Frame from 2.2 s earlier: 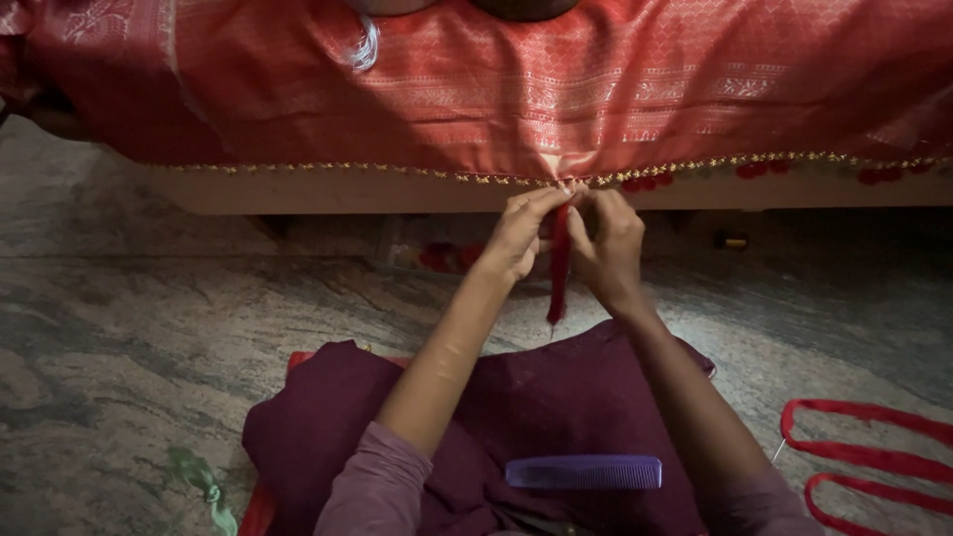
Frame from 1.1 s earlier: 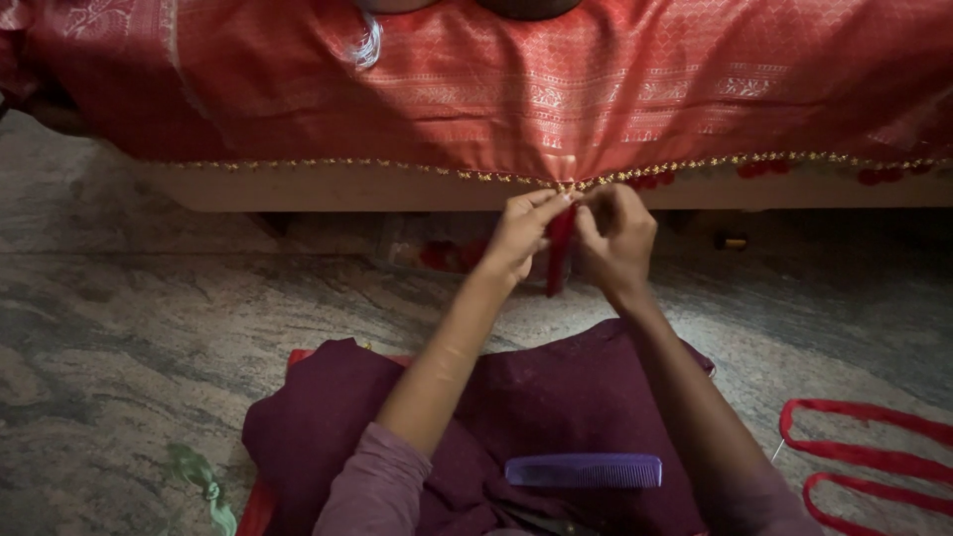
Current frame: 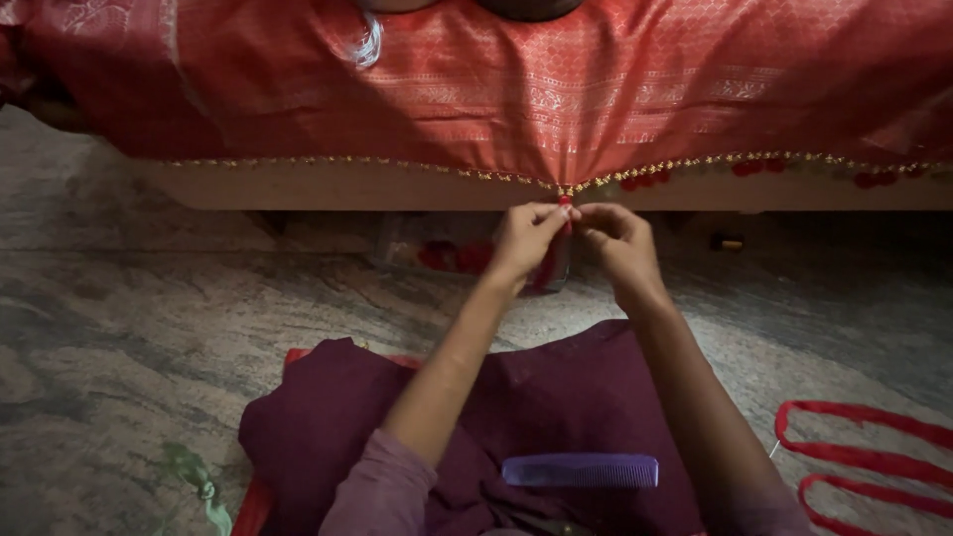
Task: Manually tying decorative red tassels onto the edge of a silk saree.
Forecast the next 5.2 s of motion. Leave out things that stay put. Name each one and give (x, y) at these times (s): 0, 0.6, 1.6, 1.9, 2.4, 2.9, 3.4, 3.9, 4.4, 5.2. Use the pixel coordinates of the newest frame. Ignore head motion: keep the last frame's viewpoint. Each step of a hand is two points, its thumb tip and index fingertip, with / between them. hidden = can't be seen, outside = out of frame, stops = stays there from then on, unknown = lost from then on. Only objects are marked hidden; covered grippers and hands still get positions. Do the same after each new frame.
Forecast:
purple comb: (581, 471) (581, 471) (642, 231) (631, 230) (640, 229) (650, 288) (599, 450) (599, 450) (599, 450) (687, 234)
left hand: (567, 211)/(577, 217) (564, 228)/(569, 227) (561, 220)/(577, 231) (561, 223)/(576, 223) (562, 219)/(577, 223) (566, 225)/(580, 234) (560, 232)/(565, 236) (548, 206)/(555, 198) (570, 198)/(582, 202) (576, 195)/(590, 198)
right hand: (586, 229)/(579, 212) (581, 219)/(575, 213) (645, 241)/(634, 226) (630, 228)/(617, 215) (636, 236)/(625, 216) (647, 298)/(642, 279) (583, 216)/(568, 215) (558, 211)/(541, 216) (577, 245)/(570, 238) (648, 246)/(633, 230)

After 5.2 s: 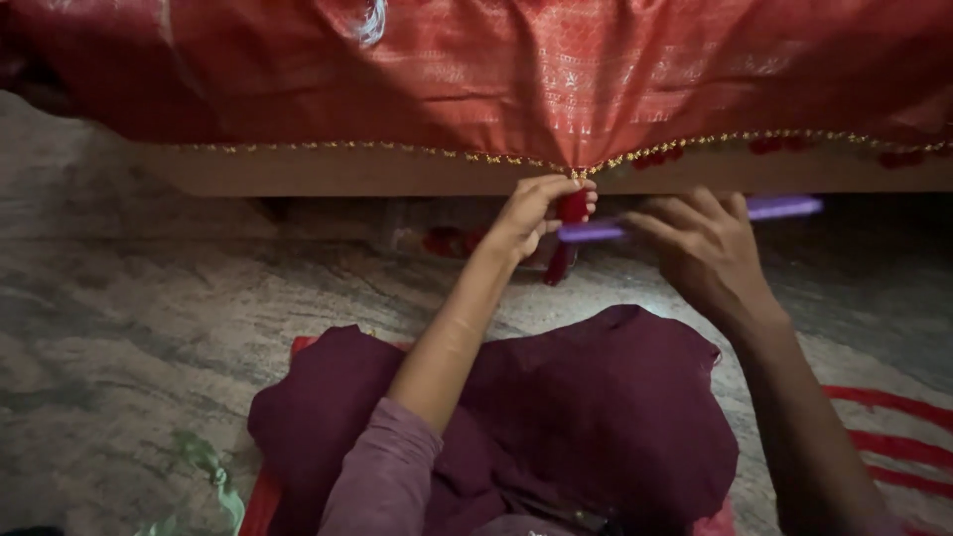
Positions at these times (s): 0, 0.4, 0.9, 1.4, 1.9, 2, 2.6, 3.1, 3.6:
purple comb: (688, 219) (685, 219) (667, 296) (690, 237) (647, 381) (634, 447) (614, 428) stops
left hand: (575, 182)/(589, 186) (575, 183)/(590, 186) (574, 184)/(591, 188) (578, 186)/(595, 185) (581, 198)/(593, 204) (579, 207)/(589, 212) (571, 221)/(569, 220) (577, 190)/(590, 193) (577, 192)/(591, 200)
right hand: (649, 232)/(633, 217) (632, 233)/(623, 215) (651, 262)/(639, 238) (642, 209)/(620, 203) (643, 344)/(639, 334) (629, 383)/(624, 376) (577, 195)/(564, 203) (579, 205)/(562, 212) (594, 223)/(577, 203)

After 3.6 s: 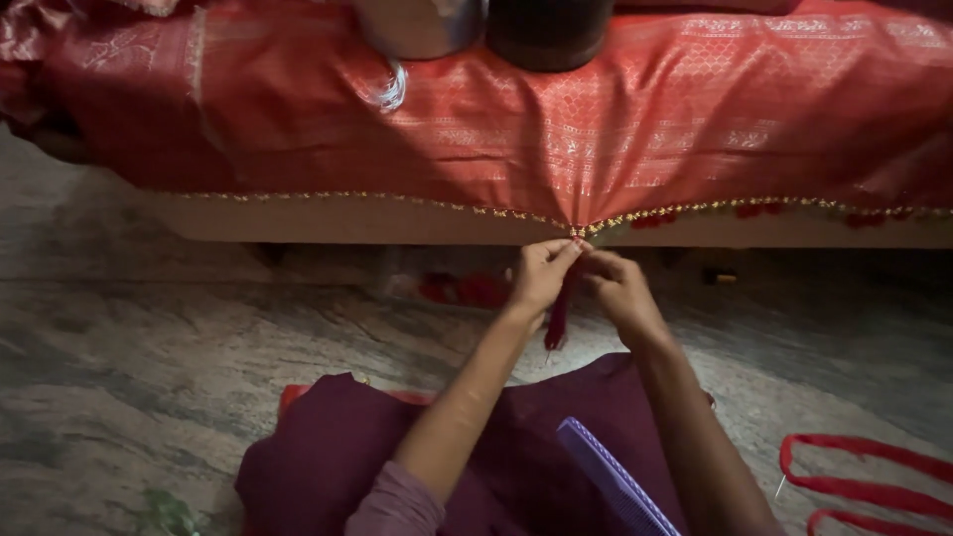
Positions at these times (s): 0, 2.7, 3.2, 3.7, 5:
red tassel thread bundle: (563, 298) (550, 277) (553, 277) (561, 282) (581, 262)
left hand: (580, 243)/(592, 251) (556, 225)/(562, 229) (564, 225)/(568, 229) (569, 228)/(574, 232) (576, 255)/(580, 257)

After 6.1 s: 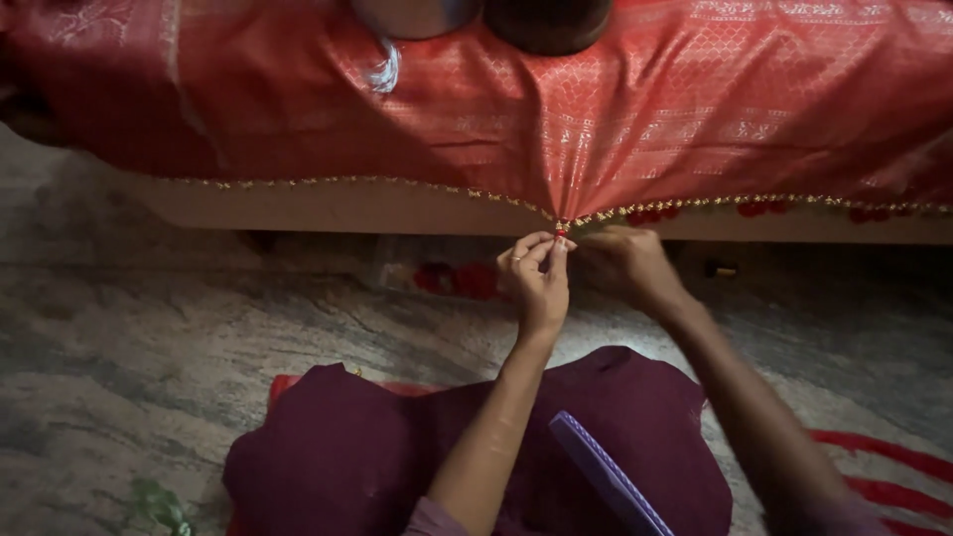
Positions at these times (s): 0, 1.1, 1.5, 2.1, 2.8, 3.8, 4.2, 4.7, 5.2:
red tassel thread bundle: (561, 240) (559, 232) (561, 230) (558, 233) hidden (572, 239) (564, 288) (560, 271) (562, 276)
thin metallic tying thread: (572, 238) (567, 230) hidden hidden hidden (575, 230) (578, 218) stops
left hand: (561, 244)/(567, 243) (559, 234)/(568, 234) (563, 236)/(564, 234) (559, 237)/(557, 230) (570, 240)/(567, 235) (571, 241)/(563, 238) (577, 242)/(583, 226) (564, 221)/(563, 217) (569, 226)/(563, 221)
right hand: (587, 256)/(579, 238) (569, 243)/(563, 224) (576, 241)/(558, 216) (561, 228)/(558, 217) (575, 243)/(574, 232) (585, 228)/(577, 230) (586, 227)/(580, 225) (583, 234)/(583, 231) (579, 230)/(576, 220)

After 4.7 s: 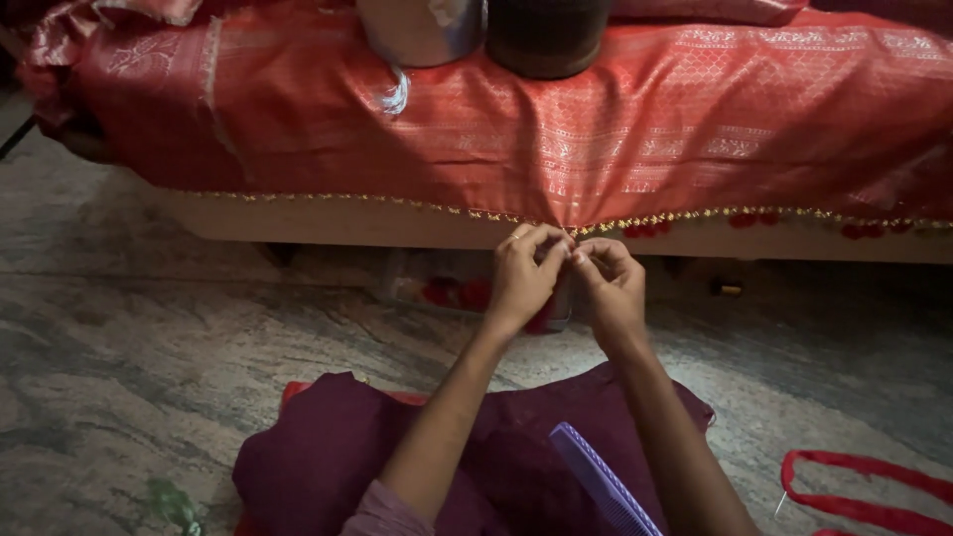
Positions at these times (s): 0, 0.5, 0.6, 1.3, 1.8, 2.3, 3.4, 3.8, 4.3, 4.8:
left hand: (562, 240)/(562, 237) (566, 245)/(560, 240) (569, 247)/(562, 243) (562, 238)/(559, 239) (567, 236)/(566, 238) (580, 244)/(578, 235) (549, 229)/(552, 234) (537, 232)/(538, 241) (566, 235)/(571, 239) (570, 229)/(567, 224)
right hand: (582, 253)/(582, 250) (577, 249)/(575, 240) (577, 250)/(574, 242) (587, 251)/(585, 245) (589, 253)/(588, 251) (594, 239)/(591, 237) (596, 241)/(591, 242) (590, 235)/(583, 235) (586, 241)/(581, 240) (581, 228)/(585, 217)

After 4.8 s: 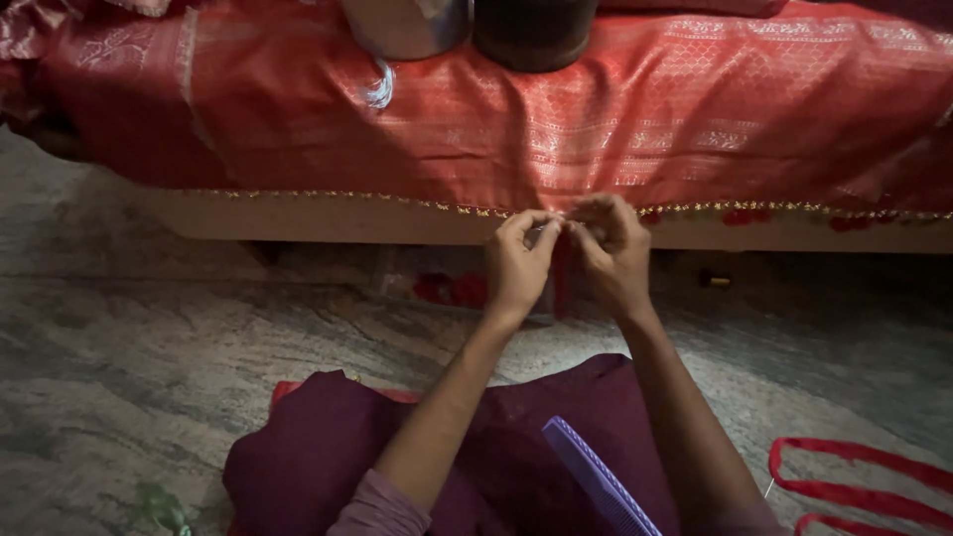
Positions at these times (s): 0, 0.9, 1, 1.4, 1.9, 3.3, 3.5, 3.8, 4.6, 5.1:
black-handled scissors: hidden hidden hidden hidden hidden hidden outside outside (616, 352) (607, 329)
red tassel thread bundle: (563, 270) (550, 267) (550, 267) (564, 264) (566, 258) (545, 269) (545, 275) (541, 266) (535, 276) (542, 277)
thin metallic tying thread: (563, 217) (557, 215) (559, 214) (567, 204) (573, 199) (557, 226) (560, 234) (542, 219) (537, 237) (541, 245)
left hand: (560, 223)/(557, 217) (551, 214)/(549, 214) (553, 215)/(549, 213) (546, 202)/(545, 203) (561, 189)/(569, 203) (561, 229)/(534, 225) (560, 236)/(533, 216) (545, 220)/(536, 217) (528, 242)/(530, 242) (538, 248)/(536, 249)
right hand: (572, 221)/(576, 209) (567, 224)/(561, 218) (570, 223)/(566, 218) (604, 211)/(603, 206) (596, 208)/(588, 206) unknown

